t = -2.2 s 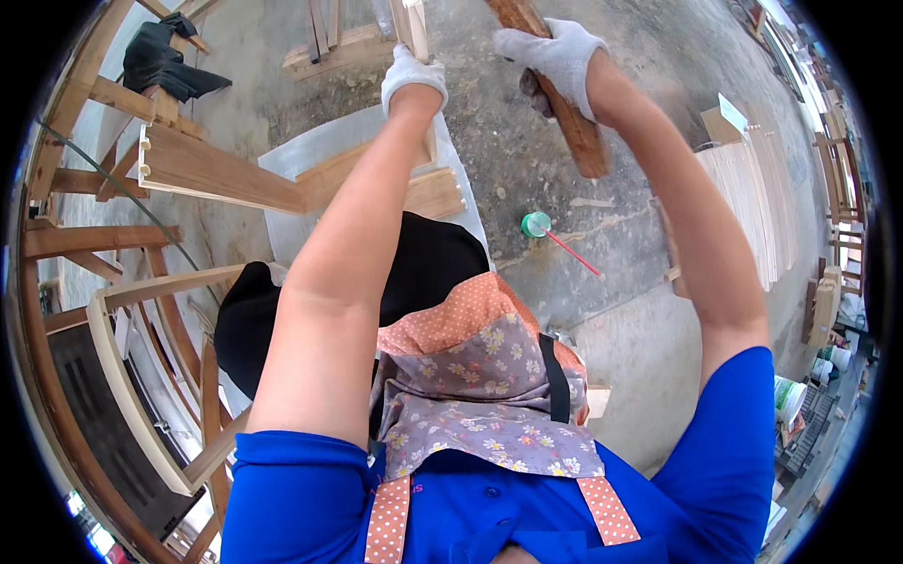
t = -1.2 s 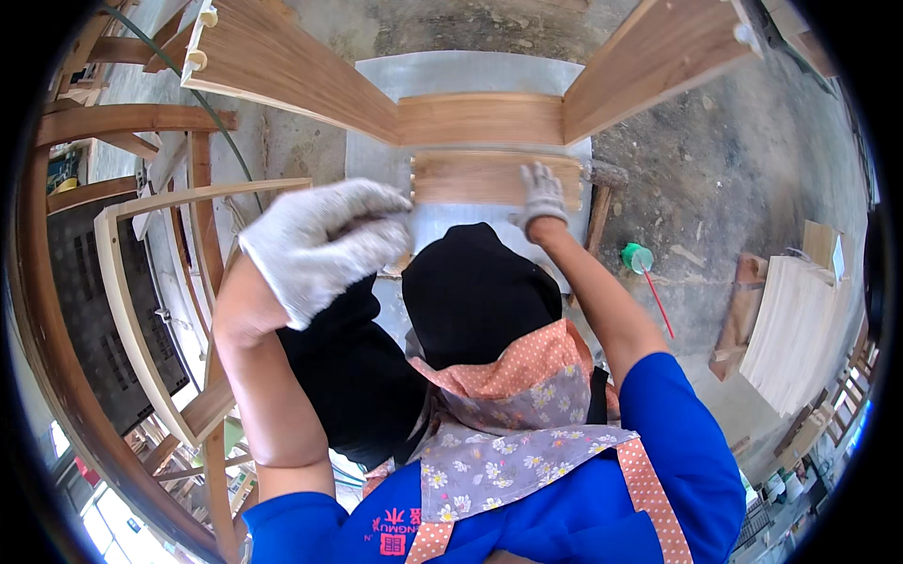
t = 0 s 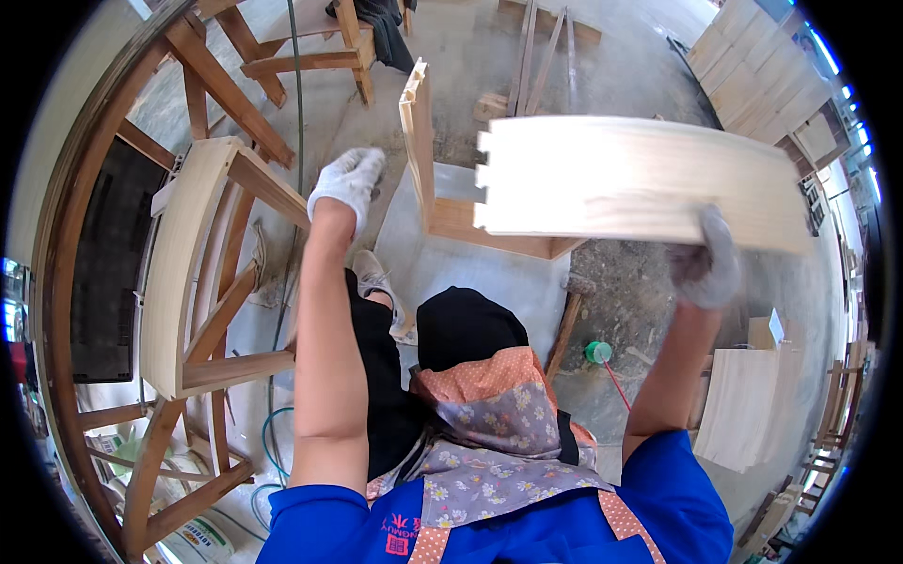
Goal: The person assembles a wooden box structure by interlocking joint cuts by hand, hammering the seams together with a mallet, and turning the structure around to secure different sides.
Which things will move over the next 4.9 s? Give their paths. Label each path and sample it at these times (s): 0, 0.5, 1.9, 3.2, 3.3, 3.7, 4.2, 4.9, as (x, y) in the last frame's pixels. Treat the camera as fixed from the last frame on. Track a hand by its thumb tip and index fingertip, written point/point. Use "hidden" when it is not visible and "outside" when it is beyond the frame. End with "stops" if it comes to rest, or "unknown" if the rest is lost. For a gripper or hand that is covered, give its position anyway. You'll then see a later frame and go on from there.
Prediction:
wooden-handled mallet: (569, 317) (569, 317) (569, 317) (569, 317) (569, 317) (552, 323) (603, 295) (749, 177)
pale dovetailed wooden board: (635, 180) (538, 98) (557, 106) (564, 110) (574, 109) (559, 102) (544, 101) (520, 96)
three-sided wooden box frame: (487, 237) (487, 237) (487, 237) (503, 226) (492, 227) stops
left hand: (382, 158)/(385, 161) (348, 98)/(370, 101) (433, 110)/(368, 84) (561, 143)/(605, 105) (562, 145)/(604, 105) (568, 153)/(609, 106) (574, 147)/(612, 108) (563, 128)/(601, 97)
right hand: (709, 223)/(698, 200) (588, 119)/(586, 105) (565, 163)/(556, 154) (603, 174)/(623, 149) (599, 187)/(616, 166) (529, 353)/(544, 357) (581, 328)/(581, 327) (692, 227)/(697, 220)

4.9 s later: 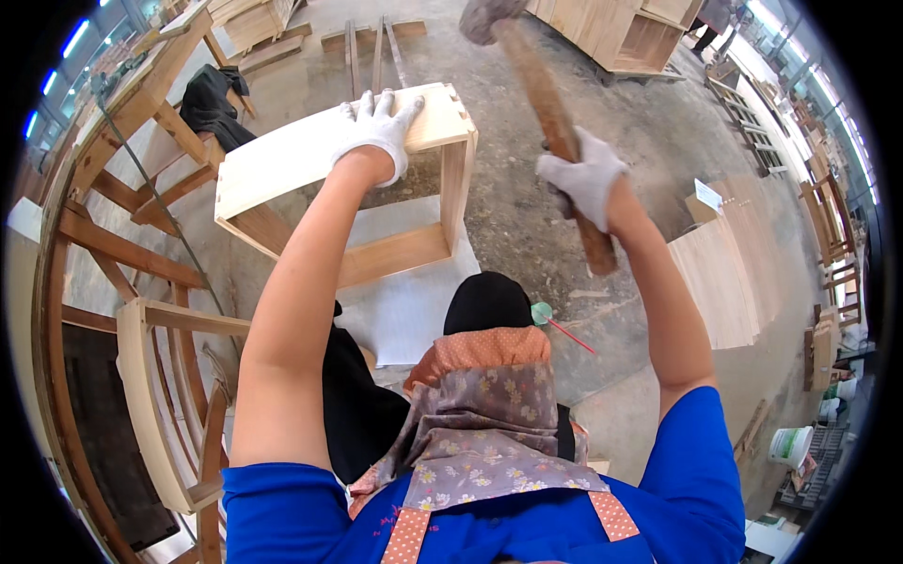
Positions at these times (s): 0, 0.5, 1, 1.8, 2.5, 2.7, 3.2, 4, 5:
wooden-handled mallet: (543, 106) (504, 127) (528, 166) (528, 170) (442, 122) (434, 136) stops
pale dovetailed wooden board: (343, 144) (312, 147) (344, 144) (346, 146) (335, 157) (325, 151) (325, 151) (325, 151) (337, 153)
three-sided wooden box frame: (395, 254) (395, 254) (395, 254) (395, 254) (395, 254) (395, 254) (395, 254) (395, 254) (381, 271)
left hand: (395, 148)/(416, 100) (390, 150)/(392, 105) (424, 153)/(436, 102) (299, 180)/(232, 188) (294, 190)/(232, 187) (303, 181)/(230, 156) unknown
right hand: (541, 172)/(549, 161) (523, 166)/(534, 163) (571, 221)/(573, 210) (561, 233)/(565, 222) (506, 181)/(517, 147) (496, 184)/(499, 126) (391, 37)/outside (491, 261)/(464, 259) (540, 177)/(562, 130)

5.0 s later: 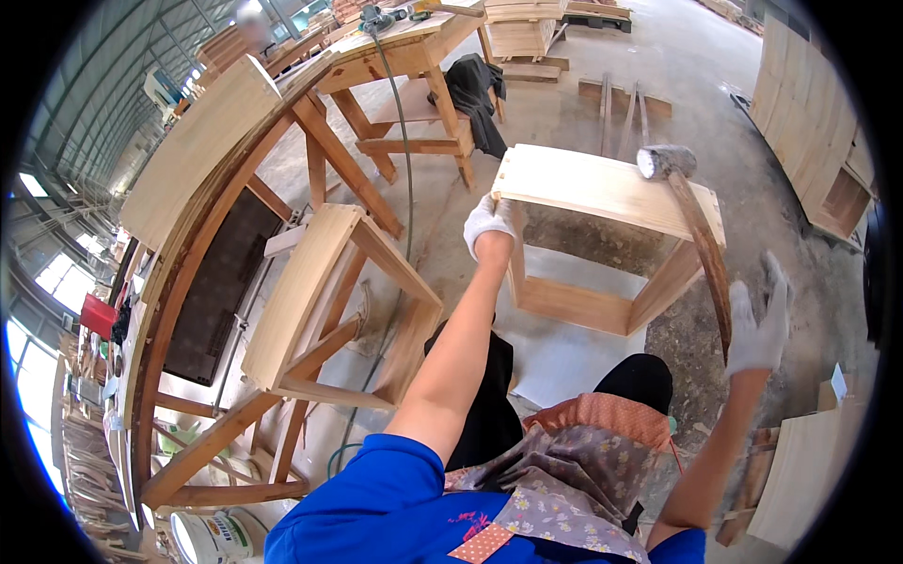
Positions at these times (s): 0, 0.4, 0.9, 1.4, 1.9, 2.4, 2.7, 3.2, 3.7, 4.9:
wooden-handled mallet: (694, 219) (694, 219) (587, 165) (564, 182) (562, 186) (559, 190) (561, 191) (564, 190) (545, 157) (545, 168)
pale dovetailed wooden board: (607, 188) (604, 189) (584, 191) (589, 189) (590, 189) (593, 190) (596, 189) (593, 192) (581, 185) (572, 192)
three-sided wooden box frame: (576, 305) (568, 303) (545, 303) (547, 304) (545, 301) (542, 295) (543, 295) (552, 298) (538, 297) (530, 298)
left hand: (507, 196)/(500, 194) (513, 201)/(503, 198) (494, 181)/(488, 176) (526, 186)/(494, 180) (529, 187)/(498, 180) (527, 187)/(496, 181) (529, 186)/(498, 179) (533, 188)/(490, 184) (537, 190)/(494, 184) (541, 203)/(496, 189)
right hand: (741, 288)/(768, 255) (713, 282)/(730, 249) (610, 262)/(607, 240) (586, 272)/(583, 252) (583, 276)/(582, 254) (577, 280)/(577, 260) (579, 283)/(578, 260) (579, 250)/(583, 240) (557, 202)/(566, 205) (557, 236)/(568, 235)

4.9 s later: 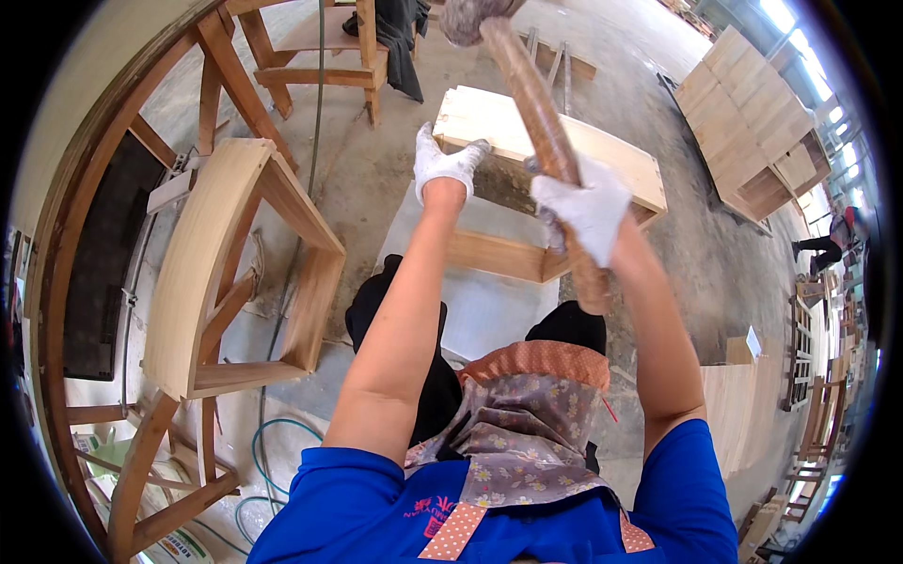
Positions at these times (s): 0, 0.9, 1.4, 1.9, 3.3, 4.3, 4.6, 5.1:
wooden-handled mallet: (536, 116) (509, 159) (535, 125) (534, 108) (674, 217) (731, 228) (732, 216) (732, 218)
pale dovetailed wooden board: (553, 145) (556, 147) (546, 139) (545, 141) (584, 150) (591, 154) stops
three-sided wooden box frame: (494, 255) (496, 256) (492, 255) (491, 256) (497, 256) (514, 255) stops
left hand: (484, 148)/(429, 128) (484, 154)/(439, 128) (478, 152)/(430, 130) (477, 150)/(434, 130) (432, 128)/(426, 117) (547, 167)/(562, 139) stops
right hand: (531, 189)/(537, 189) (527, 225)/(529, 217) (535, 181)/(539, 178) (519, 170)/(525, 170) (651, 290)/(649, 280) (706, 279)/(706, 277) (713, 255)/(712, 253) (706, 256)/(705, 254)

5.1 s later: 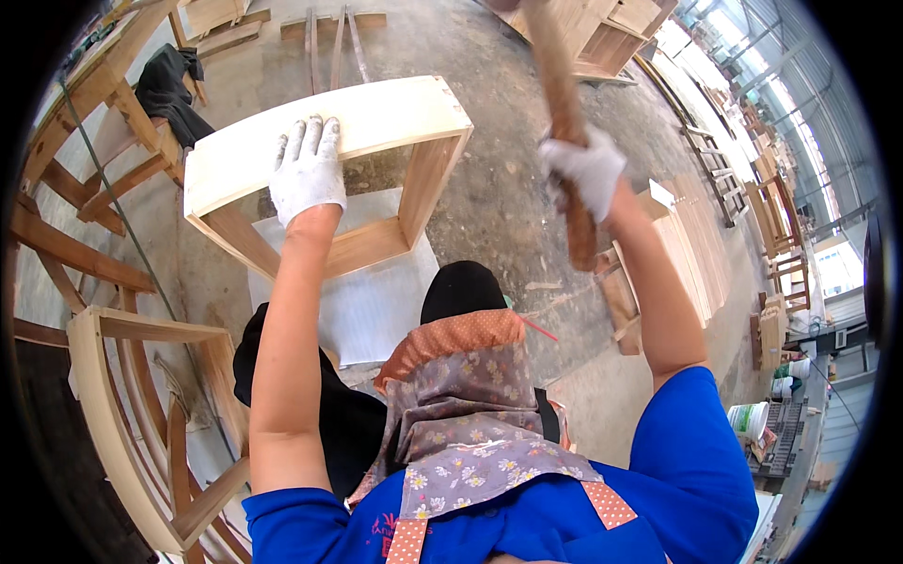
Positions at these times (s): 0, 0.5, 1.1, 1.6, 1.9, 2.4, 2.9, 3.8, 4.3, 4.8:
wooden-handled mallet: (562, 96) (525, 146) (540, 86) (543, 82) (546, 154) (587, 147) (552, 158) (553, 108) (574, 78) (541, 108)
right hand: (546, 155)/(547, 151) (536, 184)/(545, 178) (537, 128)/(542, 132) (525, 148)/(533, 153) (532, 205)/(534, 203) (591, 167)/(581, 189) (555, 167)/(563, 189) (555, 112)/(559, 142) (560, 99)/(557, 126) (535, 127)/(541, 149)

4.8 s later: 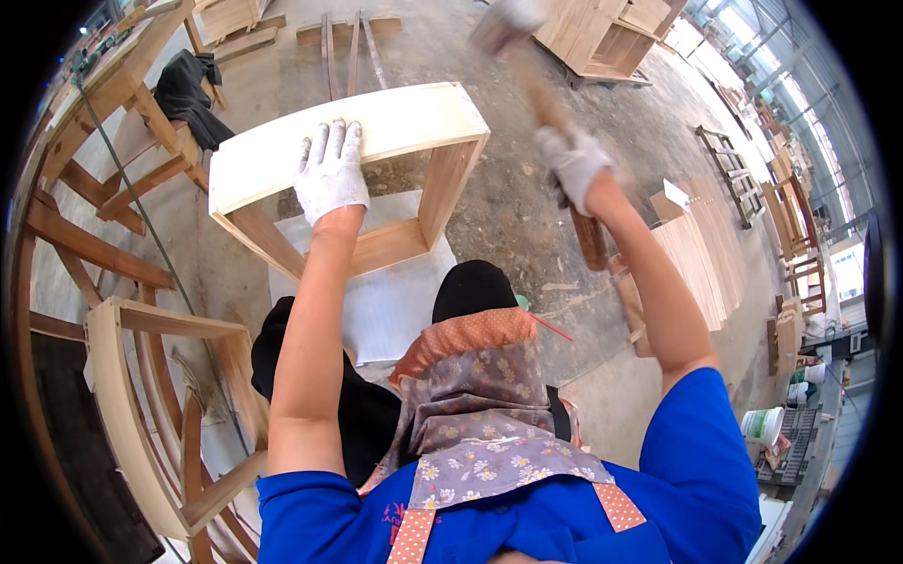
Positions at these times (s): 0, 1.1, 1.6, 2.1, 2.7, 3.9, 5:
wooden-handled mallet: (545, 106) (581, 185) (586, 233) (574, 254) (575, 271) (573, 156) (408, 114)
pale dovetailed wooden board: (347, 135) (340, 177) (359, 193) (373, 198) (391, 224) (344, 128) (332, 129)
three-sided wooden box frame: (381, 247) (336, 264) (397, 242) (396, 248) hidden (373, 246) (355, 258)
left hand: (342, 159)/(351, 125) (373, 203)/(369, 164) (373, 232)/(370, 184) (370, 242)/(366, 199) (368, 289)/(364, 245) (338, 157)/(343, 122) (234, 184)/(229, 177)
right hand: (539, 125)/(547, 146) (569, 211)/(564, 224) (571, 262)/(569, 272) (562, 285)/(561, 295) (565, 300)/(562, 307) (567, 181)/(571, 194) (421, 166)/(444, 181)

